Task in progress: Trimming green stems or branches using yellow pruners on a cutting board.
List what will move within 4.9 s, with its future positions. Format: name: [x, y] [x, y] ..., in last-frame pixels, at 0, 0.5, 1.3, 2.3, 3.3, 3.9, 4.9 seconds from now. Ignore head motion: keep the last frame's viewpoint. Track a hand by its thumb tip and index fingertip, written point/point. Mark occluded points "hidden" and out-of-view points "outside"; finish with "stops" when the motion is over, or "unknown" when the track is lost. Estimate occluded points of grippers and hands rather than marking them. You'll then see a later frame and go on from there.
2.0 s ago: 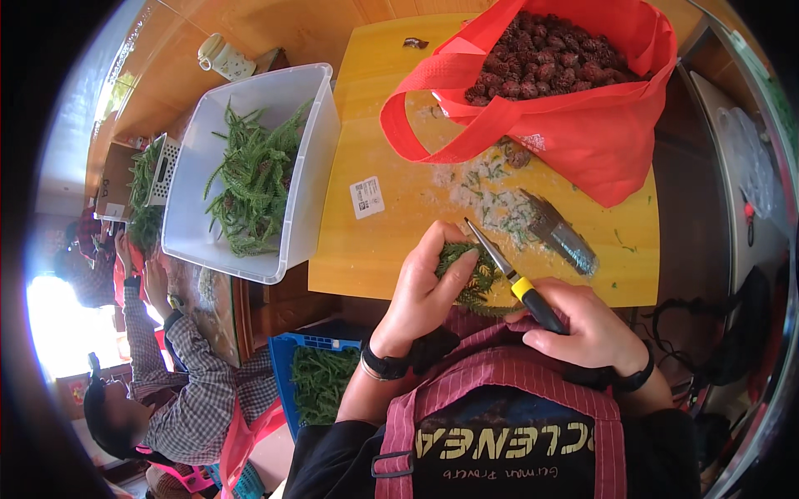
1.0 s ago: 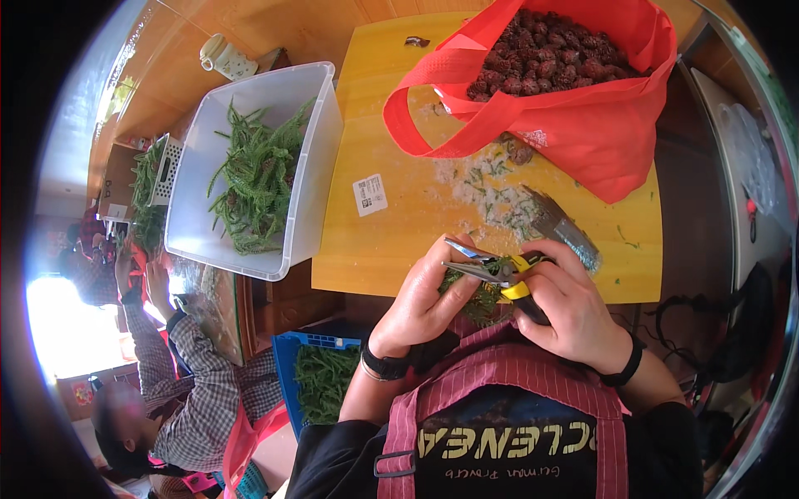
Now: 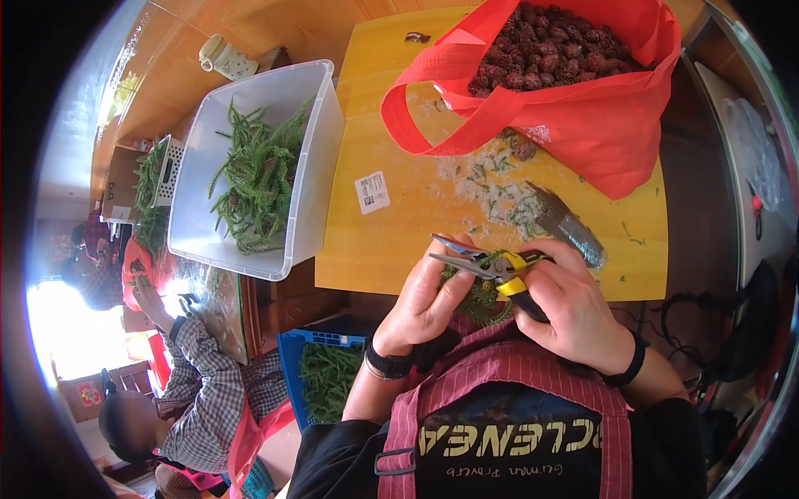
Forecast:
yellow and black pliers: [506, 273] [510, 273] [522, 219] [620, 217] [615, 200] hidden [641, 214]
small green sprig wreath: [482, 293] [484, 291] [477, 275] [422, 217] stops
left hand: [466, 273]/[474, 254] [473, 270]/[480, 248] [463, 249]/[468, 250] [517, 218]/[520, 190] [501, 189]/[499, 184] [465, 178]/[459, 173] [518, 170]/[509, 155]
right hand: [520, 310]/[531, 286] [522, 309]/[534, 288] [539, 262]/[533, 255] [631, 255]/[639, 241] [600, 236]/[612, 221] [586, 216]/[591, 195] [634, 223]/[625, 220]

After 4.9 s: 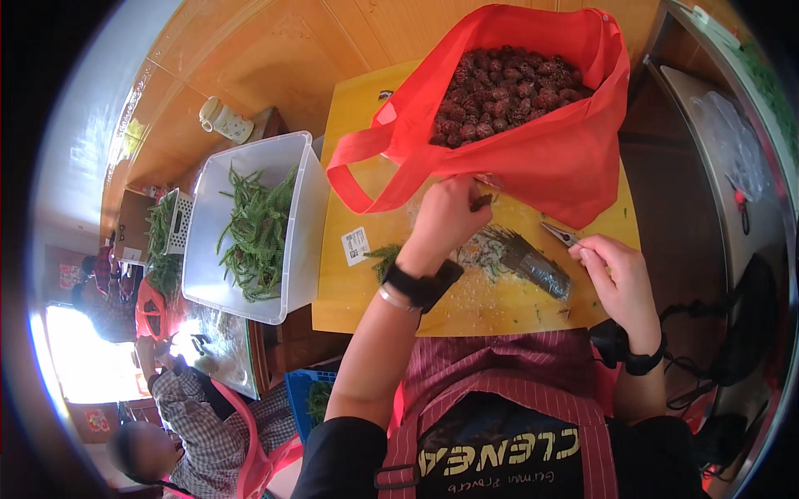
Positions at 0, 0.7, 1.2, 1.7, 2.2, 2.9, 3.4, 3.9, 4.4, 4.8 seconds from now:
small brown pine cone: [481, 198] [477, 277] [482, 286] [479, 289] [480, 293] [480, 299] [481, 309] [492, 324] [484, 303] [484, 294]
left hand: [480, 214]/[471, 201] [472, 288]/[468, 264] [482, 310]/[467, 263] [483, 313]/[470, 277] [489, 311]/[481, 283] [456, 287]/[469, 284] [463, 291]/[478, 295] [487, 307]/[504, 305] [479, 304]/[481, 290] [476, 293]/[480, 282]
right hand: [588, 250]/[580, 249] [516, 296]/[519, 290] [508, 293]/[510, 286] [511, 296]/[513, 292] [513, 298]/[516, 294] [503, 299]/[515, 291] [518, 294]/[518, 287] [522, 318]/[484, 291] [521, 296]/[515, 265] [503, 289]/[509, 282]

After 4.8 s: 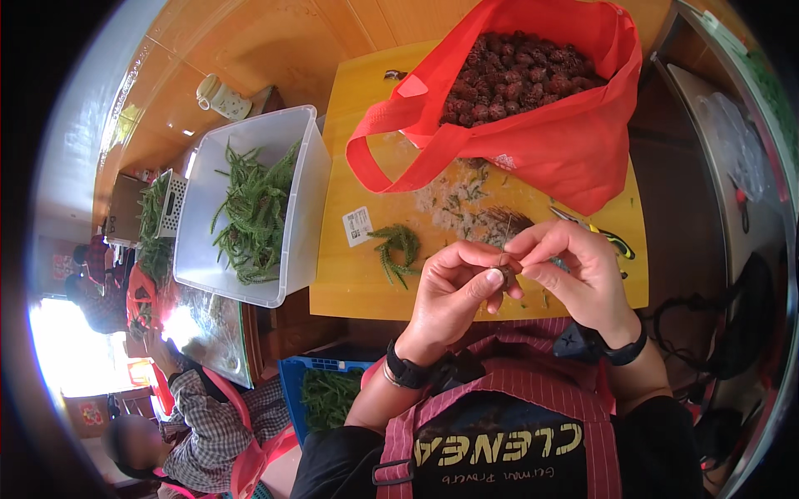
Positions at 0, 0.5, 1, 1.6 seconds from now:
small brown pine cone: [503, 274] [508, 285] [512, 291] [516, 273]
left hand: [495, 274]/[499, 262] [497, 281]/[504, 269] [504, 292]/[508, 277] [515, 285]/[508, 268]
right hand: [525, 270]/[531, 263] [524, 285]/[520, 266] [529, 291]/[533, 281] [526, 274]/[536, 268]

